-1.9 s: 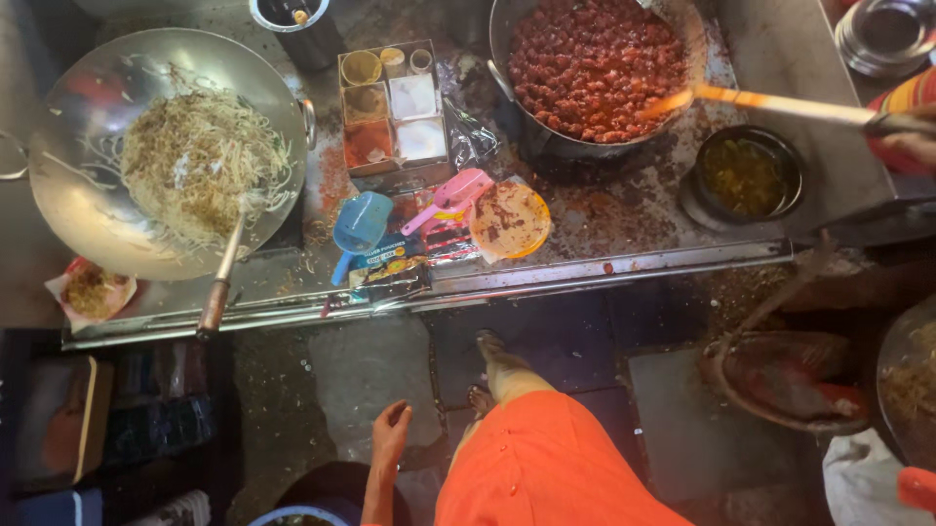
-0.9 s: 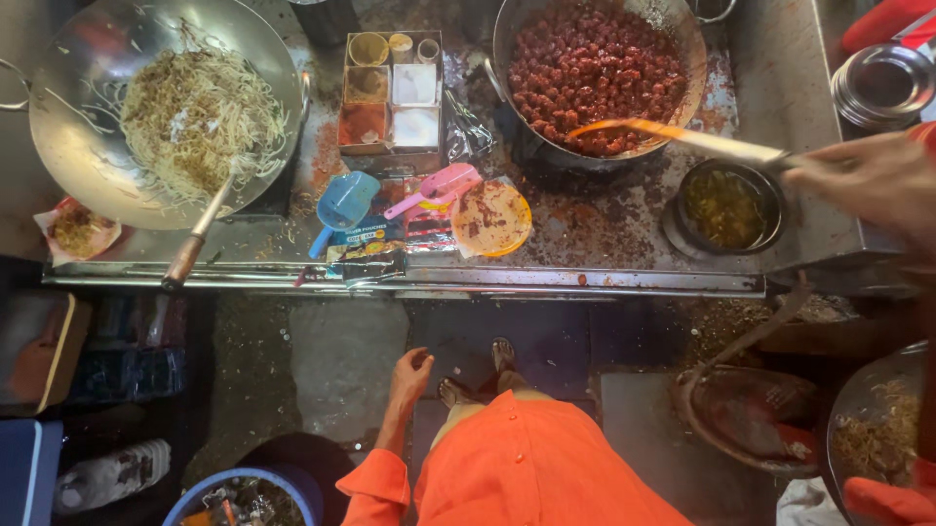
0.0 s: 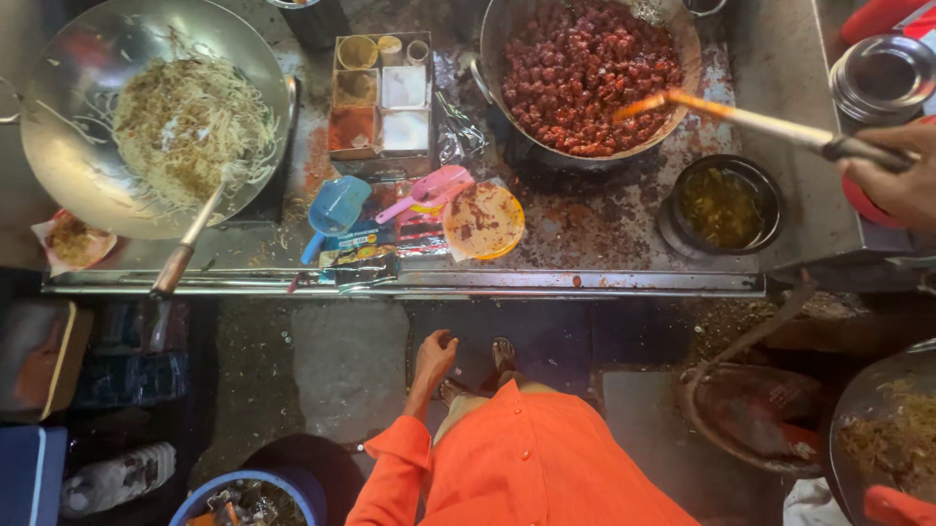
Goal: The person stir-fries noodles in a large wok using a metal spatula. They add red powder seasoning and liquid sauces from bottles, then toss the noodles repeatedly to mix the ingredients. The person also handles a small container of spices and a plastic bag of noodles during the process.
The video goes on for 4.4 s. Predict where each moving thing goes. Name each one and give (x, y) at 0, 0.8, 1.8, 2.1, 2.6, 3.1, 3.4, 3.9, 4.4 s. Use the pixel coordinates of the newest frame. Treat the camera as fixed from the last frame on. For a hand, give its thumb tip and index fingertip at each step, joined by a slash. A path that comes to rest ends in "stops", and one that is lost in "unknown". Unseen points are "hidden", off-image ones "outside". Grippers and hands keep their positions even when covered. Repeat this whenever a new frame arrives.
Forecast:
long sauce-stained spatula with black handle: (753, 120) (620, 104) (641, 92) (709, 95) (638, 112) (610, 109) (641, 63) (729, 115) (637, 87)
left hand: (455, 338)/(447, 331) (465, 305)/(456, 300) (468, 304)/(462, 304) (469, 304)/(458, 301) (454, 384)/(439, 384) (451, 386)/(440, 385) (449, 386)/(441, 386) (448, 379)/(440, 378) (453, 380)/(441, 379)
right hand: (811, 166)/(814, 156) (682, 154)/(685, 139) (695, 127)/(694, 111) (754, 130)/(755, 112) (672, 155)/(680, 134) (671, 153)/(675, 131) (674, 107)/(678, 89) (721, 137)/(726, 122) (674, 139)/(682, 115)

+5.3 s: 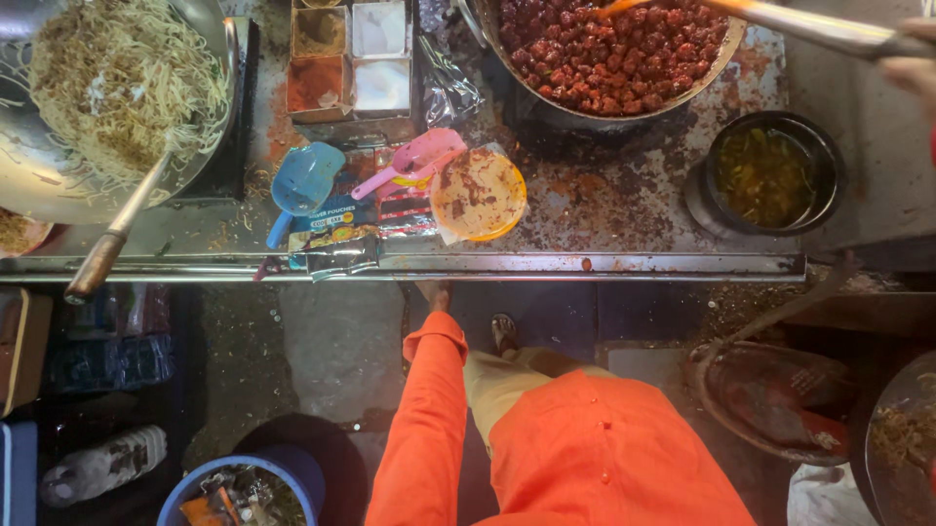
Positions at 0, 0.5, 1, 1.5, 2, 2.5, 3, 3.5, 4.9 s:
metal ladle with wooden handle: (132, 209) (132, 209) (132, 209) (132, 209) (132, 209) (109, 226) (108, 227) (96, 227) (100, 218)
long sauce-stained spatula with black handle: (760, 13) (664, 36) (634, 63) (604, 120) hidden hidden hidden outside outside
small spice spoon: hidden hidden hidden hidden hidden (304, 90) (315, 88) (298, 30) outside
left hand: (450, 355)/(431, 355) (450, 332)/(429, 336) (408, 342)/(389, 334) (341, 425)/(330, 420) (183, 373)/(157, 358) (58, 305)/(64, 278) (51, 297)/(59, 274) (37, 297)/(47, 275) (44, 296)/(48, 273)
right hand: (787, 89)/(794, 59) (696, 99)/(706, 76) (699, 113)/(711, 89) (640, 164)/(669, 138) (341, 195)/(365, 157) (306, 84)/(311, 84) (311, 84)/(314, 87) (307, 27)/(304, 25) outside

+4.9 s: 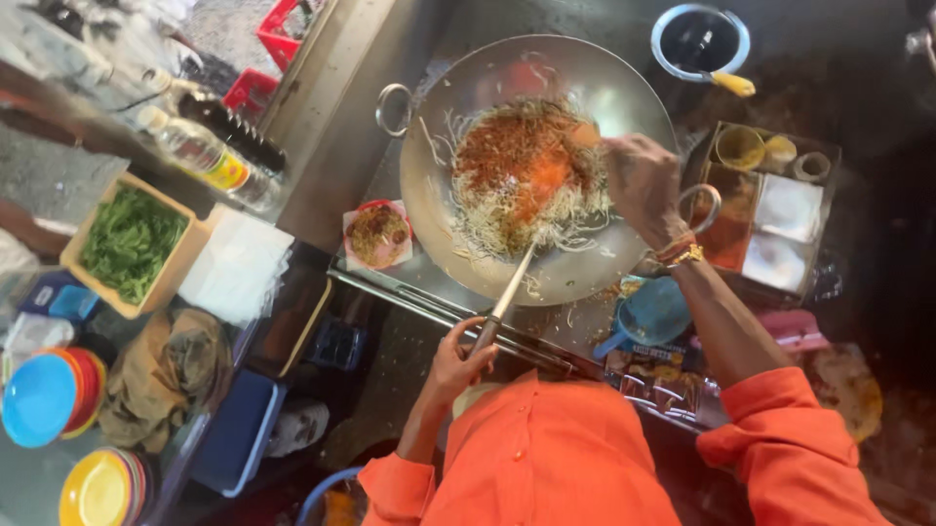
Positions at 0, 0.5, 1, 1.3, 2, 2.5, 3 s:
small spice spoon: (605, 140) (749, 261) (787, 253) (690, 169) (754, 250) (803, 242) (786, 236)
right hand: (619, 149)/(618, 145) (753, 258)/(753, 258) (801, 253)/(796, 250) (721, 168)/(713, 166) (759, 245)/(758, 247) (815, 243)/(810, 239) (793, 232)/(789, 237)

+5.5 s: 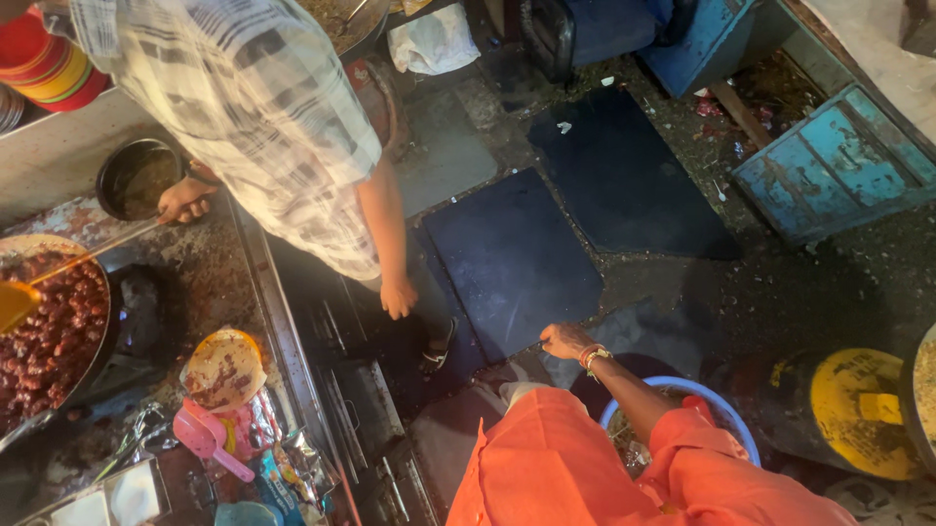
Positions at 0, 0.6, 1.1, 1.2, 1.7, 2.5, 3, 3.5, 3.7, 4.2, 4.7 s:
left hand: (253, 522)/(266, 517) outside outside outside outside outside outside outside outside outside outside
right hand: (541, 346)/(540, 336) (469, 410)/(466, 396) (385, 500)/(374, 487) outside/(360, 518) outside outside outside outside outside outside outside

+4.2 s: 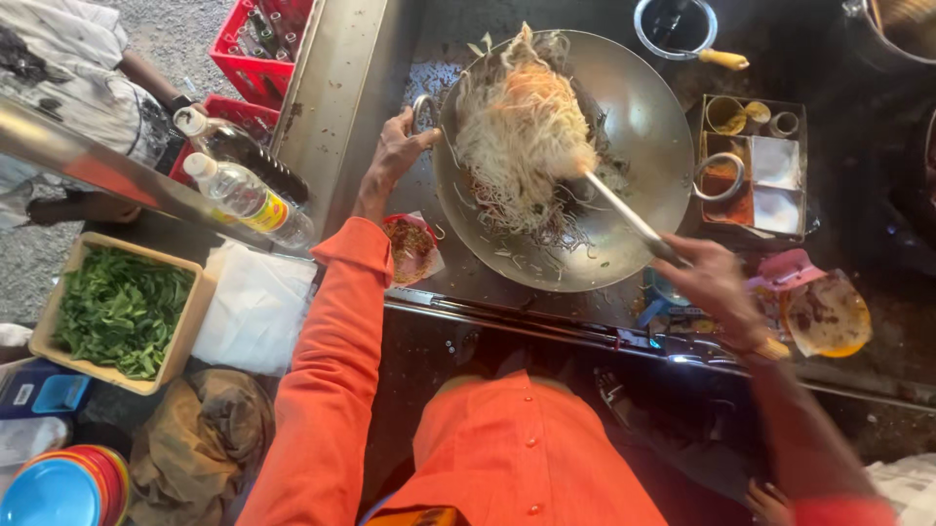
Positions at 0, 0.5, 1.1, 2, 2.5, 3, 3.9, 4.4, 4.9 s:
metal ladle with wooden handle: (622, 207) (571, 202) (646, 241) (584, 263) (649, 205) (661, 240) (634, 242) (629, 230) (588, 211)
left hand: (435, 132)/(427, 121) (427, 135)/(420, 121) (429, 132)/(427, 123) (423, 145)/(417, 139) (419, 139)/(420, 131) (422, 135)/(411, 105) (424, 135)/(418, 113) (421, 140)/(422, 124) (415, 138)/(409, 115)
right hand: (658, 270)/(657, 245) (603, 254)/(601, 236) (676, 298)/(677, 264) (623, 304)/(620, 302) (677, 293)/(690, 245) (692, 317)/(708, 281) (731, 282)/(721, 256) (676, 296)/(675, 263) (620, 274)/(624, 246)

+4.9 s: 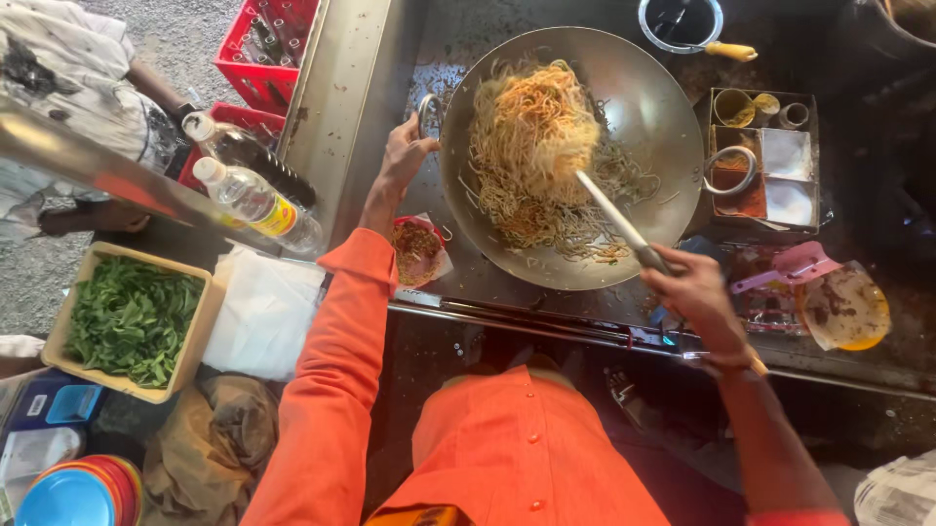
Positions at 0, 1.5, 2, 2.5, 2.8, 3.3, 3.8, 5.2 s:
metal ladle with wooden handle: (611, 213) (647, 208) (660, 241) (613, 208) (581, 256) (640, 227) (594, 219) (665, 230)
right hand: (645, 277)/(648, 248) (676, 292)/(689, 252) (696, 328)/(708, 291) (650, 280)/(649, 251) (613, 296)/(614, 302) (660, 309)/(673, 264) (619, 272)/(618, 255) (699, 319)/(709, 281)

